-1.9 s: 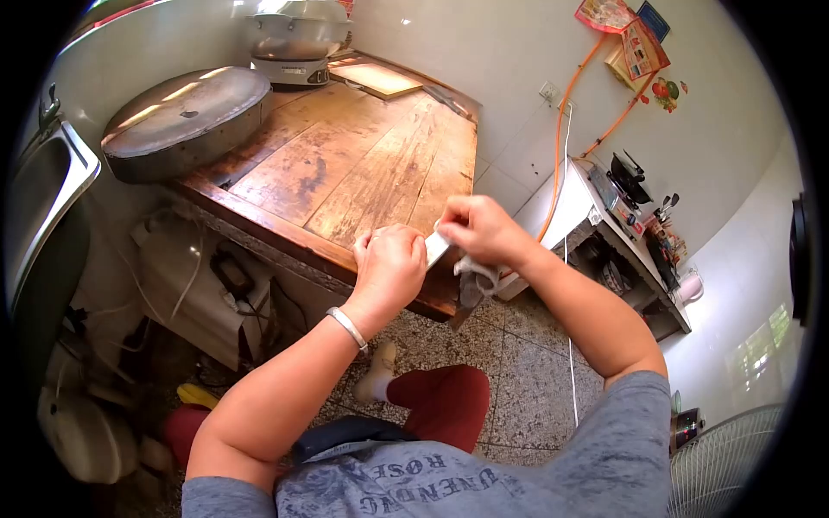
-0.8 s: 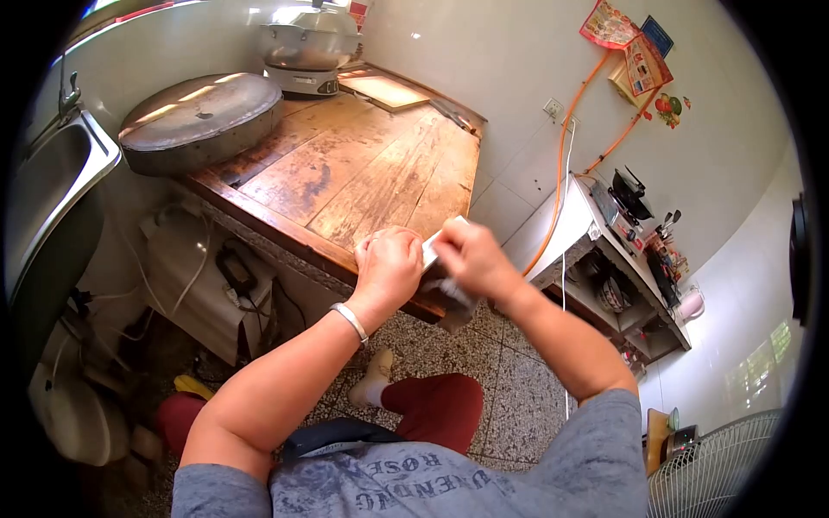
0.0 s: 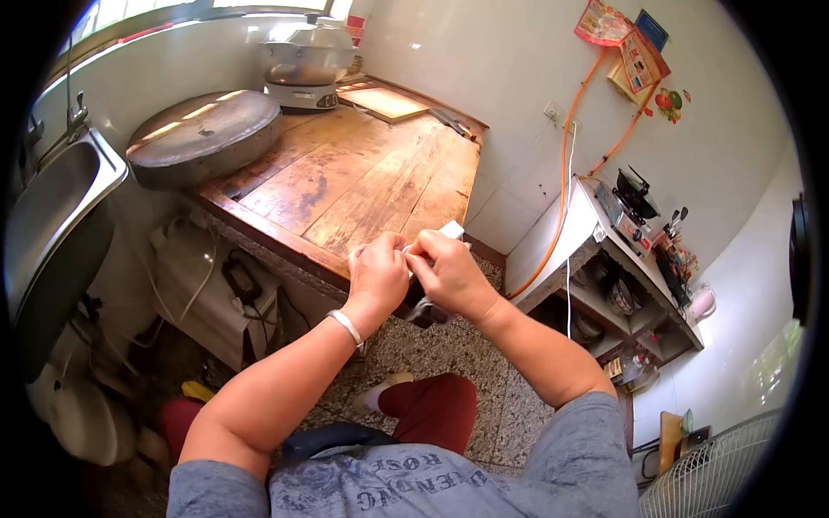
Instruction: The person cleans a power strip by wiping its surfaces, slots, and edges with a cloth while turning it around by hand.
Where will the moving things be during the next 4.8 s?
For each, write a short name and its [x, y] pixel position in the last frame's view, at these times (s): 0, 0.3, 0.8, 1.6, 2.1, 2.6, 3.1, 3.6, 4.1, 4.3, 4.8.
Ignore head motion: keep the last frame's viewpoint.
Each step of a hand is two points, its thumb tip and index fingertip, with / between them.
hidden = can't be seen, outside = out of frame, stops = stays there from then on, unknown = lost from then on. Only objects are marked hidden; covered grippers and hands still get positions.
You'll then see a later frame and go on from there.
white power strip: [417, 251] [418, 258] [417, 258] [419, 255] [420, 256] [418, 248] [438, 257] stops
grey cleaning cloth: [429, 312] [446, 302] [445, 300] [460, 267] [455, 279] [444, 257] [475, 301] [465, 315] [388, 352] [411, 348] [467, 301]
left hand: [396, 246]/[403, 245] [397, 245]/[402, 245] [394, 245]/[399, 239] [388, 247]/[399, 238] [396, 248]/[405, 238] [394, 246]/[403, 233] [406, 237]/[410, 235] [436, 372]/[425, 336] [380, 363]/[370, 344] [412, 364]/[397, 340] [395, 216]/[438, 203]
right hand: [406, 255]/[415, 255] [426, 237]/[430, 240] [426, 236]/[433, 236] [449, 207]/[450, 206] [449, 218]/[447, 213] [456, 210]/[452, 220] [508, 251]/[482, 254] [491, 296]/[494, 279] [426, 351]/[436, 325] [418, 374]/[432, 324] [509, 274]/[488, 262]

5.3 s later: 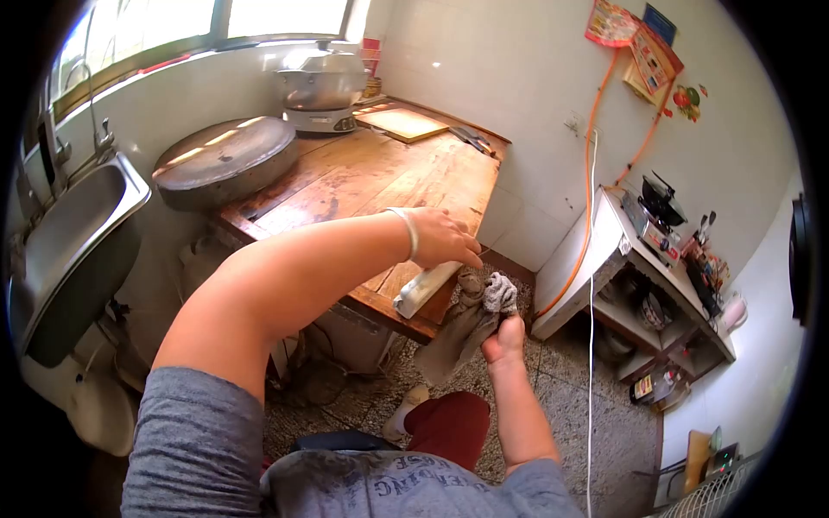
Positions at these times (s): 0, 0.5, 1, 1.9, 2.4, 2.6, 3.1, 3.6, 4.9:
white power strip: [430, 284] [474, 283] [528, 268] [414, 269] [410, 262] [406, 264] [404, 264] [410, 261] [413, 255]
grey cleaning cloth: [471, 319] [463, 337] [518, 343] [495, 303] [459, 272] [466, 254] [439, 240] [461, 270] [465, 285]
left hand: [438, 259]/[480, 266] [454, 273]/[478, 252] [520, 285]/[499, 273] [408, 283]/[385, 256] [398, 288]/[374, 263] [388, 300]/[366, 277] [394, 296]/[395, 266] [395, 285]/[399, 265] [402, 284]/[408, 266]
right hand: [505, 293]/[490, 281] [501, 317]/[486, 305] [555, 319]/[548, 304] [516, 278]/[516, 277] [467, 245]/[466, 236] [471, 224]/[471, 219] [430, 237]/[439, 227] [462, 243]/[462, 240] [454, 234]/[452, 233]

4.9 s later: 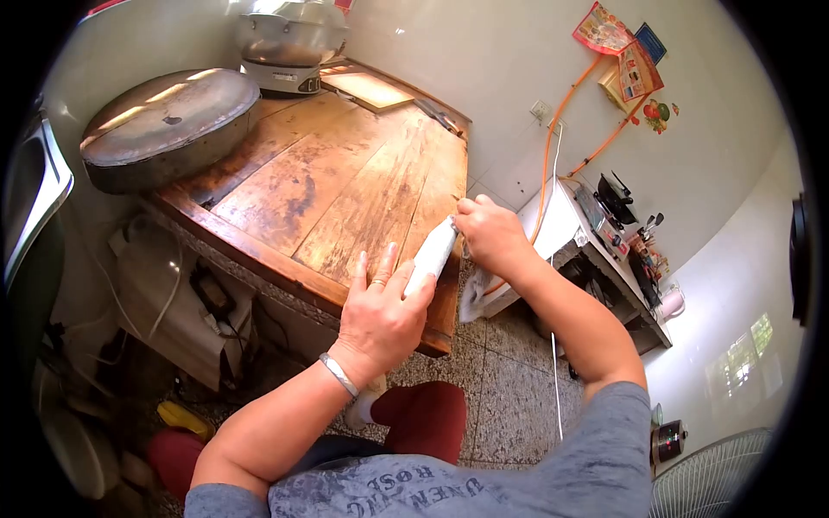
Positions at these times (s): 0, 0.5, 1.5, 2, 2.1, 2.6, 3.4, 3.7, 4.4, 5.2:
white power strip: [429, 263] [422, 261] [428, 253] [426, 251] [424, 251] [426, 249] [426, 256] [437, 249] [430, 265] [447, 295]
grey cleaning cloth: [474, 293] [453, 257] [461, 272] [451, 261] [448, 274] [464, 274] [462, 279] [440, 323] [468, 268] [469, 327]
left hand: [420, 298]/[429, 278] [419, 292]/[425, 269] [421, 291]/[426, 268] [420, 291]/[425, 270] [420, 290]/[426, 270] [421, 291]/[426, 273] [423, 290]/[421, 267] [419, 298]/[415, 245] [406, 285]/[396, 252] [434, 315]/[436, 277]
right hand: [464, 236]/[461, 234] [452, 234]/[444, 230] [443, 224]/[443, 222] [445, 228]/[444, 229] [445, 235]/[441, 235] [453, 222]/[445, 218] [447, 227]/[438, 219] [443, 293]/[431, 273] [483, 233]/[479, 221] [481, 303]/[478, 294]

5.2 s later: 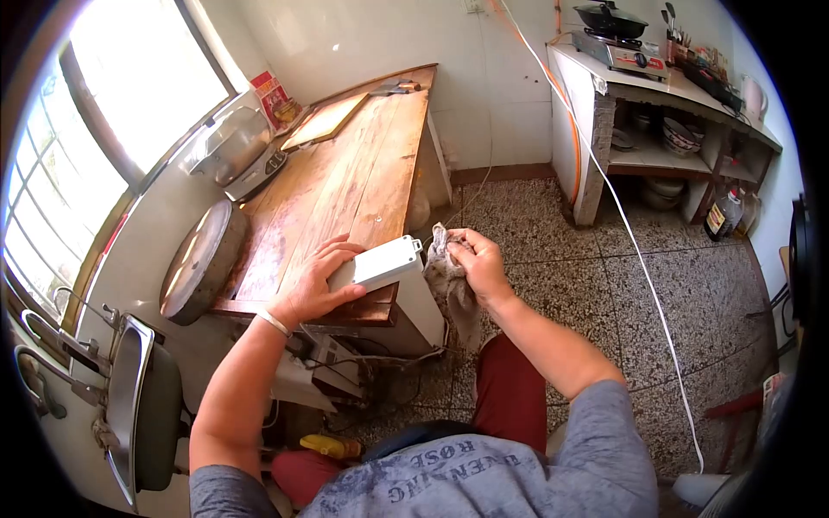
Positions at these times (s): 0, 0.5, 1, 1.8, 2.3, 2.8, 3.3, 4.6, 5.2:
white power strip: [376, 265] [348, 269] [378, 275] [380, 272] [382, 269] [379, 267] [375, 266] [371, 254] [362, 248]
grey cleaning cloth: [449, 275] [425, 288] [439, 306] [439, 317] [432, 309] [423, 308] [427, 298] [441, 306] [467, 261]
left hand: [364, 291]/[357, 256] [344, 306]/[340, 257] [361, 302]/[362, 262] [364, 303]/[370, 253] [360, 300]/[363, 253] [358, 295]/[357, 250] [362, 295]/[360, 248] [367, 284]/[355, 244] [362, 272]/[346, 252]
right hand: [447, 245]/[439, 237] [432, 252]/[421, 238] [430, 266]/[420, 253] [433, 273]/[426, 263] [430, 268]/[422, 255] [435, 284]/[423, 263] [434, 264]/[421, 250] [444, 264]/[429, 256] [481, 229]/[481, 221]

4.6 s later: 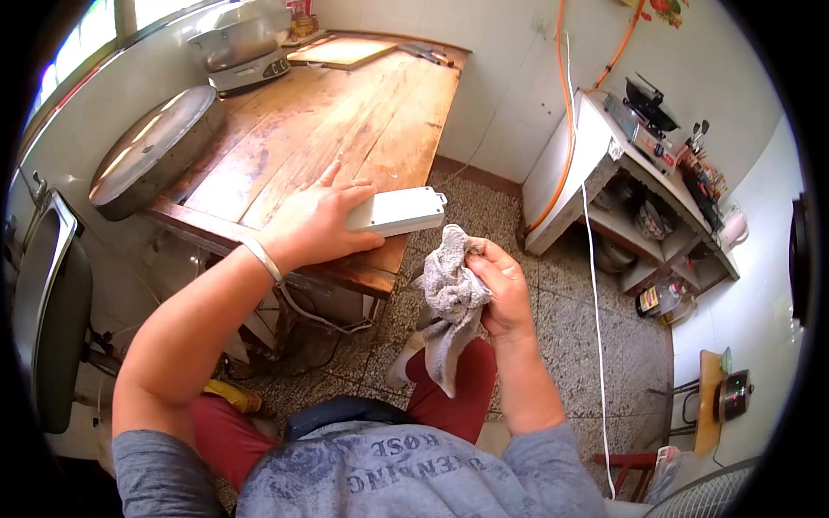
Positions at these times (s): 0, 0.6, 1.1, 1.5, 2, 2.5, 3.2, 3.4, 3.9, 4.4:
white power strip: [387, 212] [378, 201] [377, 200] [355, 208] [348, 207] [346, 206] [342, 205] [342, 204] stops
grey cleaning cloth: [451, 295] [464, 254] [511, 261] [502, 225] [430, 209] [362, 220] [424, 179] [354, 222] [347, 214] [380, 195]
left hand: [372, 243]/[370, 193] [370, 228]/[353, 197] [372, 231]/[352, 177] [317, 256]/[290, 199] [323, 246]/[305, 204] stops
right hand: [469, 255]/[455, 240] [493, 230]/[492, 222] [523, 246]/[526, 230] [480, 224]/[483, 203] [390, 228]/[377, 196] [346, 247]/[328, 213] [393, 210]/[371, 186] [335, 252]/[304, 223] [341, 238]/[312, 219] [366, 220]/[344, 195]

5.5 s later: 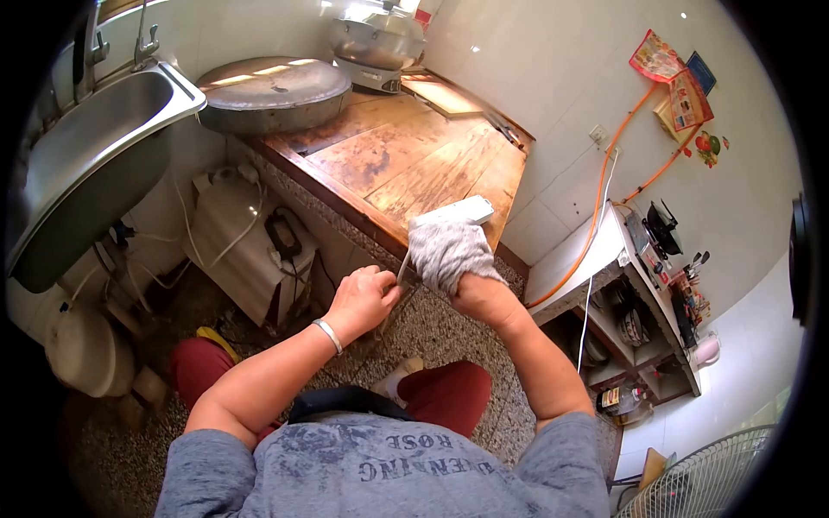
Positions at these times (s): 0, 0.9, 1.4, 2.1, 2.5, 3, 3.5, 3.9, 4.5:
white power strip: [451, 218] [437, 225] [424, 216] [431, 215] [428, 228] [417, 211] [425, 204] stops
grey cleaning cloth: [449, 254] [493, 261] [502, 251] [448, 259] [467, 225] [472, 217] [472, 222] [492, 227] [486, 218]
left hand: [399, 290]/[388, 289] [385, 250]/[398, 216] [392, 238]/[399, 259] [387, 245]/[419, 271] [392, 242]/[423, 277] [379, 211]/[376, 249] [424, 226]/[400, 188] [415, 220]/[395, 200] [416, 219]/[395, 203]
right hand: [447, 276]/[420, 252] [485, 277]/[491, 258] [494, 258]/[500, 238] [421, 290]/[409, 259] [451, 199]/[454, 209] [455, 209]/[454, 199] [453, 212]/[454, 202] [488, 211]/[486, 203] [466, 218]/[465, 210]

